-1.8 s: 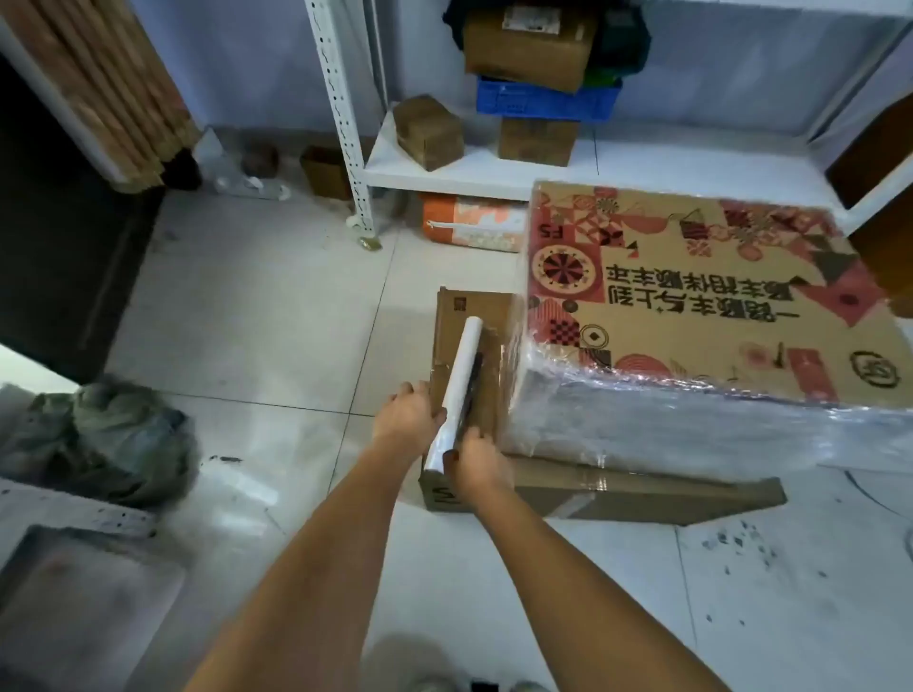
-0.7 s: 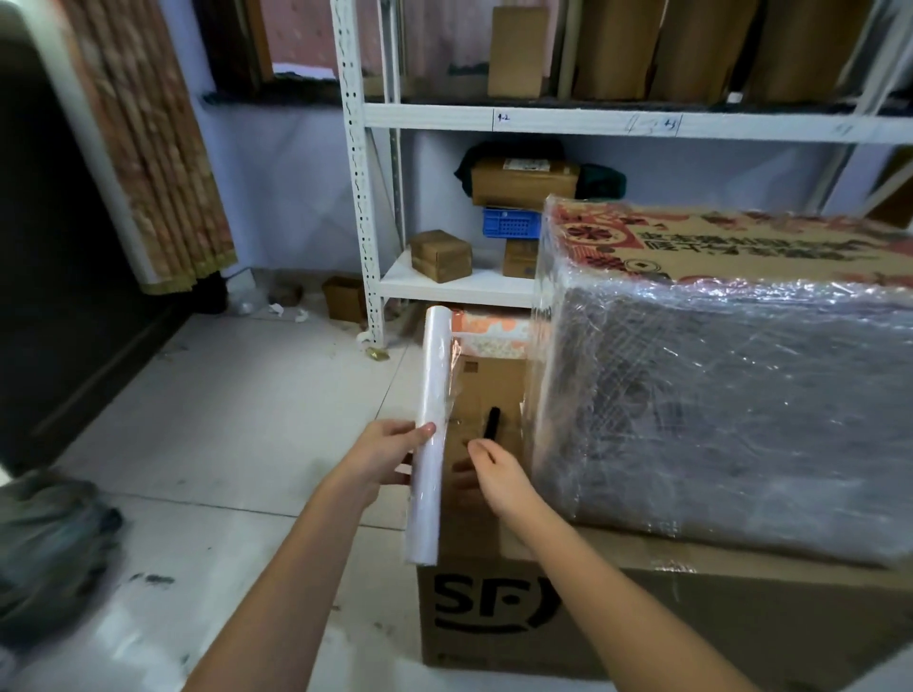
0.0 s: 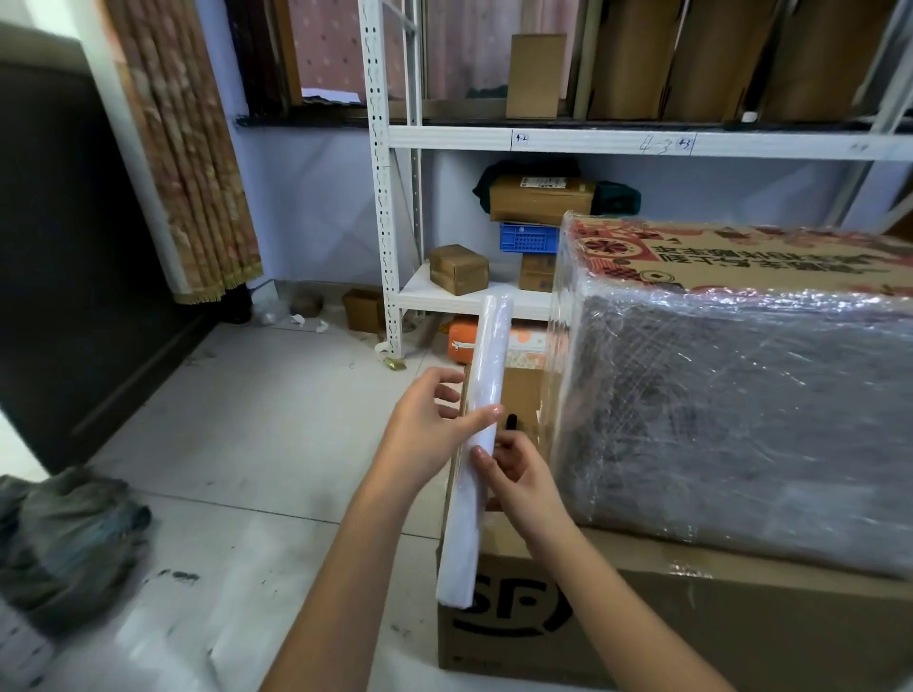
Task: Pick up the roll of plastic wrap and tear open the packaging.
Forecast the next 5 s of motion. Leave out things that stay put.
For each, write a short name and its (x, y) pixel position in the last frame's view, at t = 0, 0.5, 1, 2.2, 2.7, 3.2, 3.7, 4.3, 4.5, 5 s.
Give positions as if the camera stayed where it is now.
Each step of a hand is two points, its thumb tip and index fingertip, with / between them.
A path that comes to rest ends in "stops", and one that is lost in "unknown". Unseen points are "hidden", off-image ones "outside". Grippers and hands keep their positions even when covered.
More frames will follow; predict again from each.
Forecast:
roll of plastic wrap: (475, 449) (516, 439) (587, 437) (639, 423) (652, 426) (670, 424) (689, 426) (688, 423) (692, 422) (680, 433)
left hand: (501, 402)/(467, 372) (489, 364)/(501, 367) (536, 353)/(543, 370) (563, 378)/(574, 382) (606, 448)/(607, 435) (631, 487)/(620, 472) (642, 509)/(643, 507) (624, 520)/(632, 506) (607, 547)/(616, 530) (562, 566)/(583, 557)
right hand: (470, 449)/(476, 440) (500, 434)/(506, 415) (563, 412)/(570, 410) (636, 391)/(623, 394) (650, 393)/(641, 400) (674, 388)/(661, 398) (705, 376)/(674, 388) (705, 380)/(677, 391) (707, 380)/(682, 393) (679, 393)/(661, 404)

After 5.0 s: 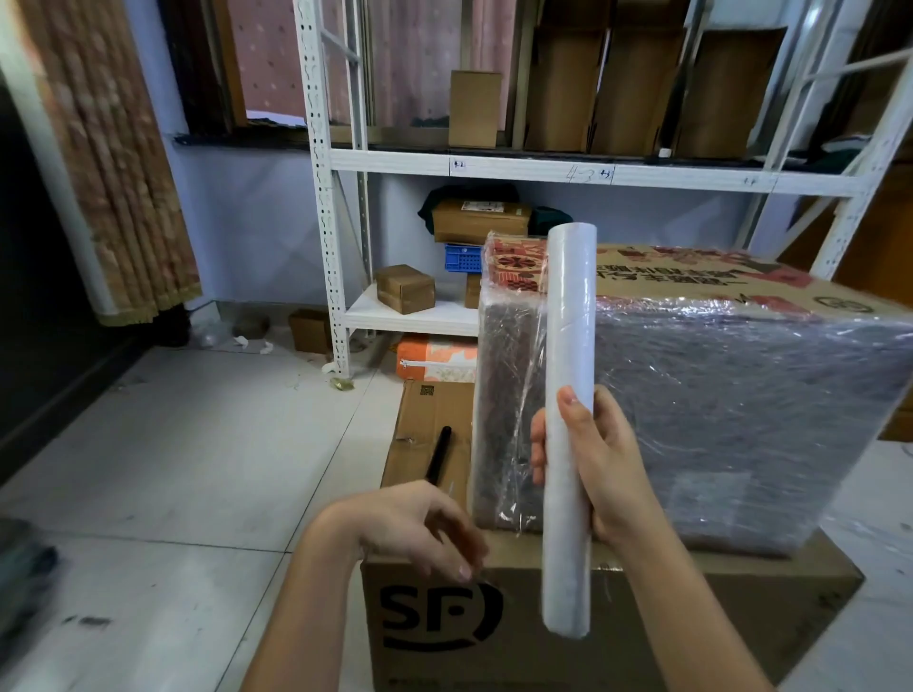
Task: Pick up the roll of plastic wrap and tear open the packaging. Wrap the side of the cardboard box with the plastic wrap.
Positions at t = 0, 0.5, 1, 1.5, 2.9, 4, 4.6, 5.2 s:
roll of plastic wrap: (568, 428) (545, 436) (552, 433) (553, 430) (514, 436) (518, 441) (518, 439) (517, 431)
left hand: (467, 563)/(488, 553) (489, 301)/(522, 324) (513, 325)/(529, 322) (477, 312)/(487, 311) (464, 306)/(464, 310) (474, 409)/(481, 398) (474, 429)/(471, 422) (476, 413)/(469, 409)
right hand: (557, 389)/(550, 402) (534, 424)/(516, 414) (538, 421)/(520, 416) (539, 418)/(531, 416) (490, 427)/(507, 420) stops

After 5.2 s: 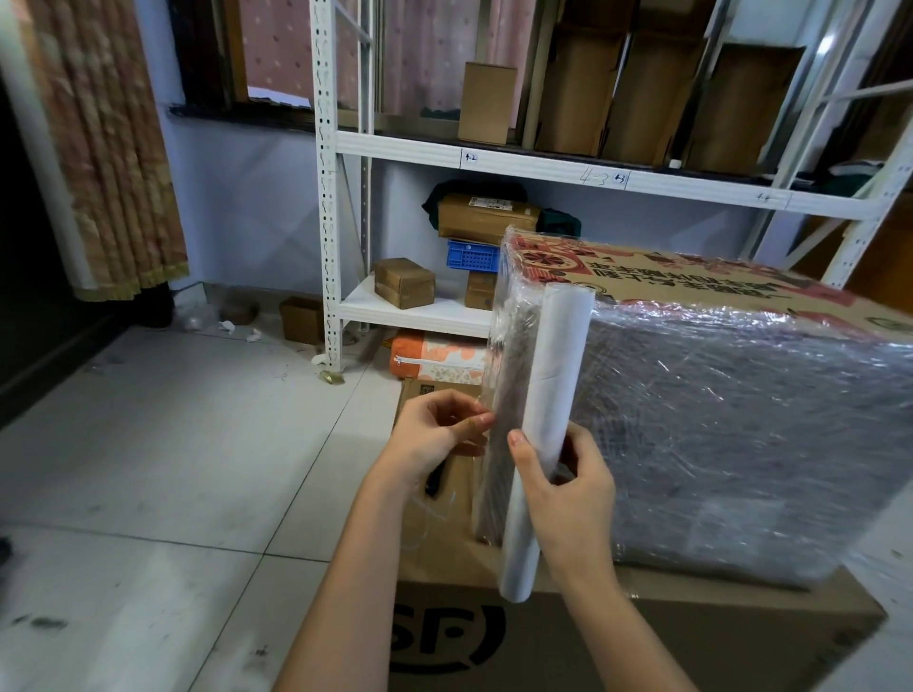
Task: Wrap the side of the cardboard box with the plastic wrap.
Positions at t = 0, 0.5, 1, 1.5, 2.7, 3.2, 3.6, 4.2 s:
left hand: (492, 420)/(486, 415) (492, 442)/(488, 425) (488, 500)/(480, 493) (486, 522)/(486, 512) (547, 328)/(513, 272) (513, 302)/(516, 298) (509, 284)/(515, 281) (471, 263)/(475, 277)

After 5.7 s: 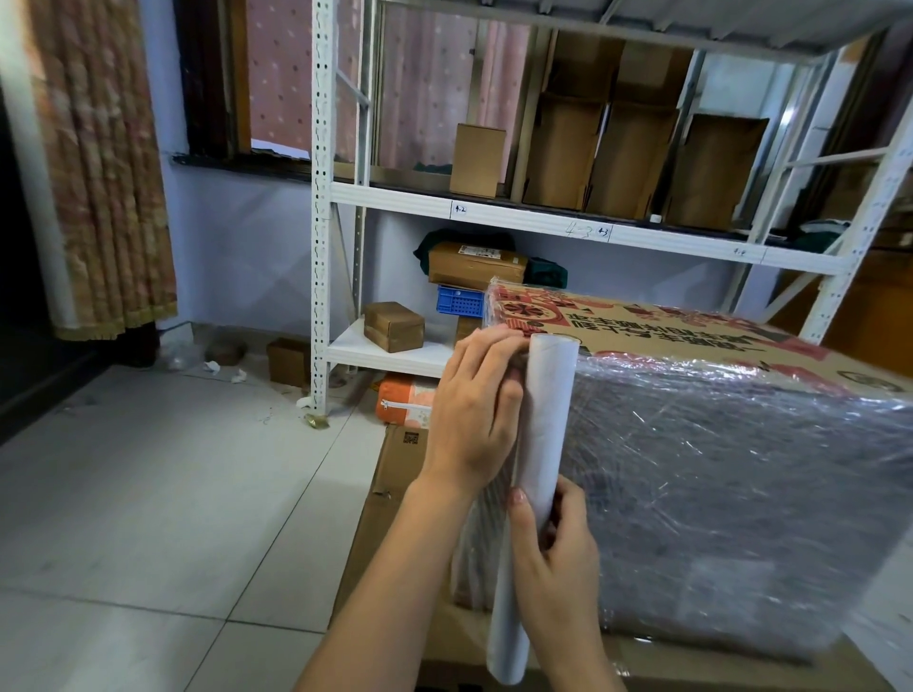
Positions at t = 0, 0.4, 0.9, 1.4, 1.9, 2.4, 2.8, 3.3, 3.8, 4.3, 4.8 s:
left hand: (509, 362)/(519, 337) (484, 324)/(516, 315) (502, 322)/(505, 310) (460, 392)/(468, 383) (474, 438)/(478, 443) (443, 540)/(456, 552) (482, 588)/(471, 563) (499, 573)/(467, 555) (498, 584)/(458, 562) (453, 590)/(448, 589) (457, 564)/(450, 567)

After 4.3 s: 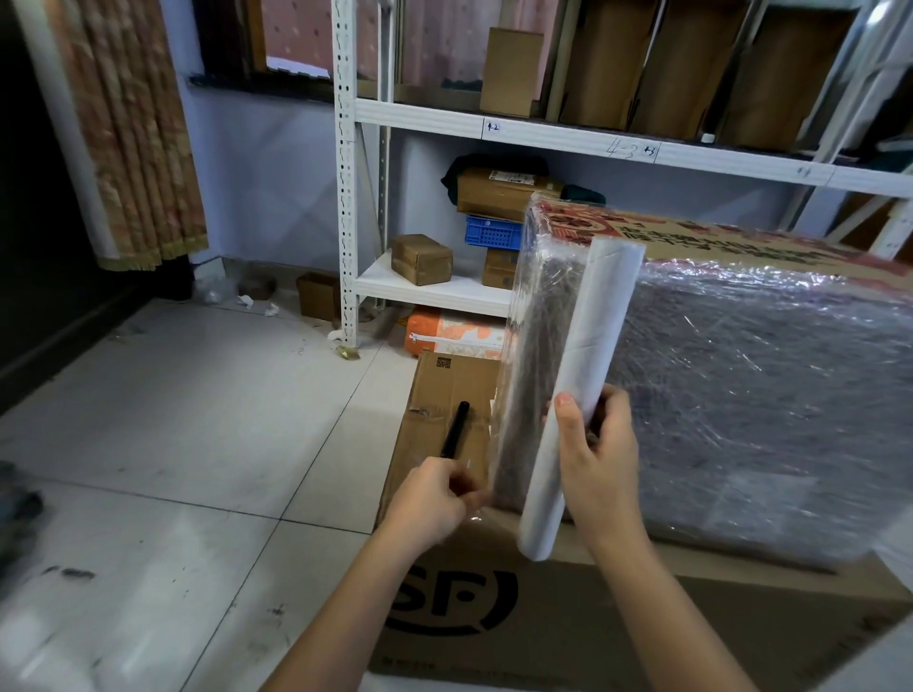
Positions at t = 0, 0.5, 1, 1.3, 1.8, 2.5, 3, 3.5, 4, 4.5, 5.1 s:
roll of plastic wrap: (575, 397) (569, 395) (569, 393) (570, 394) (568, 392) (573, 394) (572, 395) (571, 400) (574, 404) (569, 399) (597, 395)
left hand: (491, 490)/(486, 489) (494, 470)/(487, 471) (494, 473)/(480, 474) (482, 465)/(484, 469) (552, 460)/(512, 408) (533, 384)/(509, 343) (527, 368)/(502, 336) (521, 448)/(485, 434) (580, 267)/(581, 196) (566, 236)/(584, 247) (577, 249)/(579, 239)
right hand: (558, 392)/(564, 394) (553, 400)/(561, 389) (554, 400)/(564, 388) (554, 400)/(565, 388) (553, 398)/(563, 387) (552, 397)/(565, 393) (552, 395)/(567, 392) (551, 400)/(562, 393) (551, 401)/(564, 396) (534, 388)/(596, 355) (579, 393)/(632, 331)

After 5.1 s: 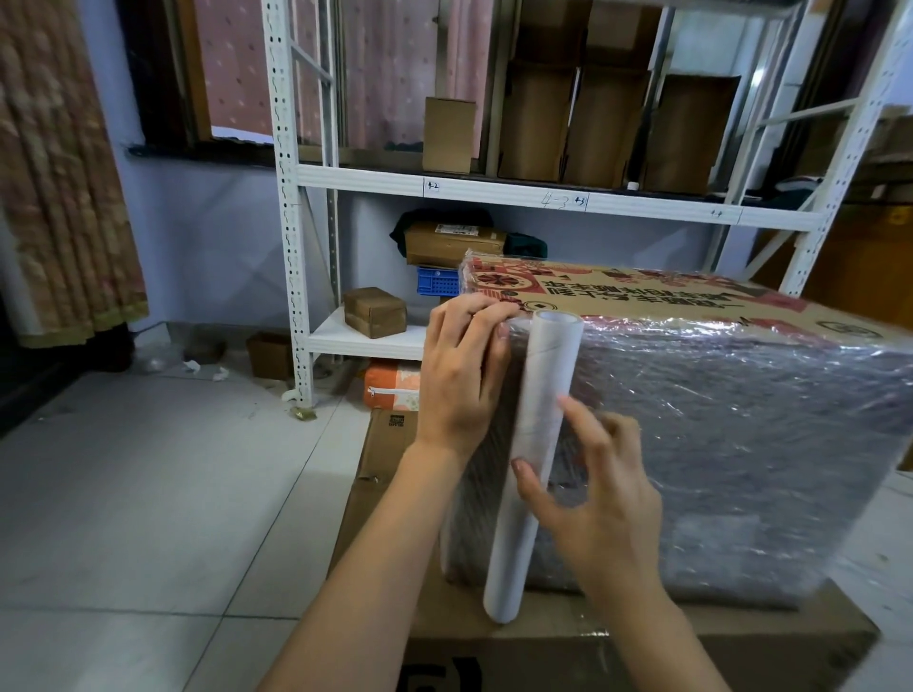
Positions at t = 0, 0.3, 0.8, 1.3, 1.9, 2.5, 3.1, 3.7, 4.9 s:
roll of plastic wrap: (531, 459) (528, 457) (539, 402) (547, 245) (534, 214) (530, 221) (554, 218) (563, 239) (584, 222)
plastic-wrapped cardboard box with red print: (666, 431) (666, 431) (665, 420) (661, 359) (633, 326) (620, 342) (618, 348) (615, 330) (615, 355)
left hand: (494, 314)/(501, 300) (514, 330)/(491, 285) (503, 265)/(492, 254) (497, 163)/(481, 178) (501, 186)/(481, 184) (487, 221)/(465, 220) (521, 240)/(497, 234) (513, 232)/(489, 207) (550, 230)/(530, 222)
right hand: (513, 458)/(557, 390) (482, 473)/(524, 386) (502, 418)/(537, 320) (517, 250)/(537, 175) (511, 213)/(528, 171) (500, 220)/(536, 187) (548, 204)/(561, 212) (542, 236)/(577, 240) (571, 230)/(563, 217)

